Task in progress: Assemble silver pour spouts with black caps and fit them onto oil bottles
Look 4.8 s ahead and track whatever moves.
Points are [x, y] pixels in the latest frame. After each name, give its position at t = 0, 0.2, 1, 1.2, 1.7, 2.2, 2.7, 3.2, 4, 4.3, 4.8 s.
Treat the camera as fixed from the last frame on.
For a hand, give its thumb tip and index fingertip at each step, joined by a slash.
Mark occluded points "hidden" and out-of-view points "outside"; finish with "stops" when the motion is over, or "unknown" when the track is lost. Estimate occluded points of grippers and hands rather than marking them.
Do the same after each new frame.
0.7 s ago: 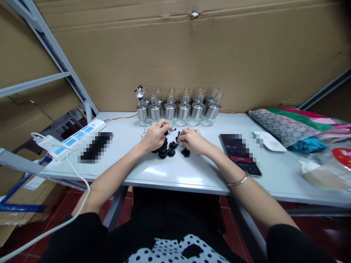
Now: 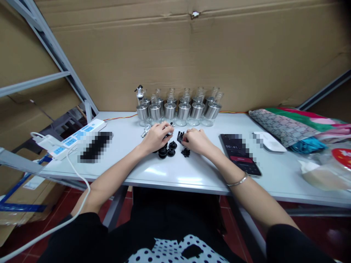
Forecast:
silver pour spout: hidden hidden [164, 131] [164, 132] [168, 133] [169, 134] stops
small black spout cap: hidden hidden [174, 136] [173, 136] [175, 127] [174, 128] [175, 129] [174, 130] [176, 128] stops
left hand: [171, 135]/[172, 134] [170, 135]/[170, 134] [167, 132]/[167, 131] [163, 134]/[165, 130] [165, 140]/[173, 121] [167, 140]/[177, 124] [167, 142]/[177, 126] [166, 142]/[176, 127] [170, 142]/[179, 124] [169, 140]/[175, 124] [168, 139]/[176, 123]
right hand: [184, 140]/[185, 143] [184, 142]/[184, 144] [178, 141]/[178, 142] [175, 140]/[177, 140] [175, 131]/[181, 132] [173, 135]/[179, 136] [177, 132]/[173, 133] [176, 134]/[172, 138] [175, 132]/[176, 139] [175, 134]/[171, 135] [174, 134]/[171, 136]

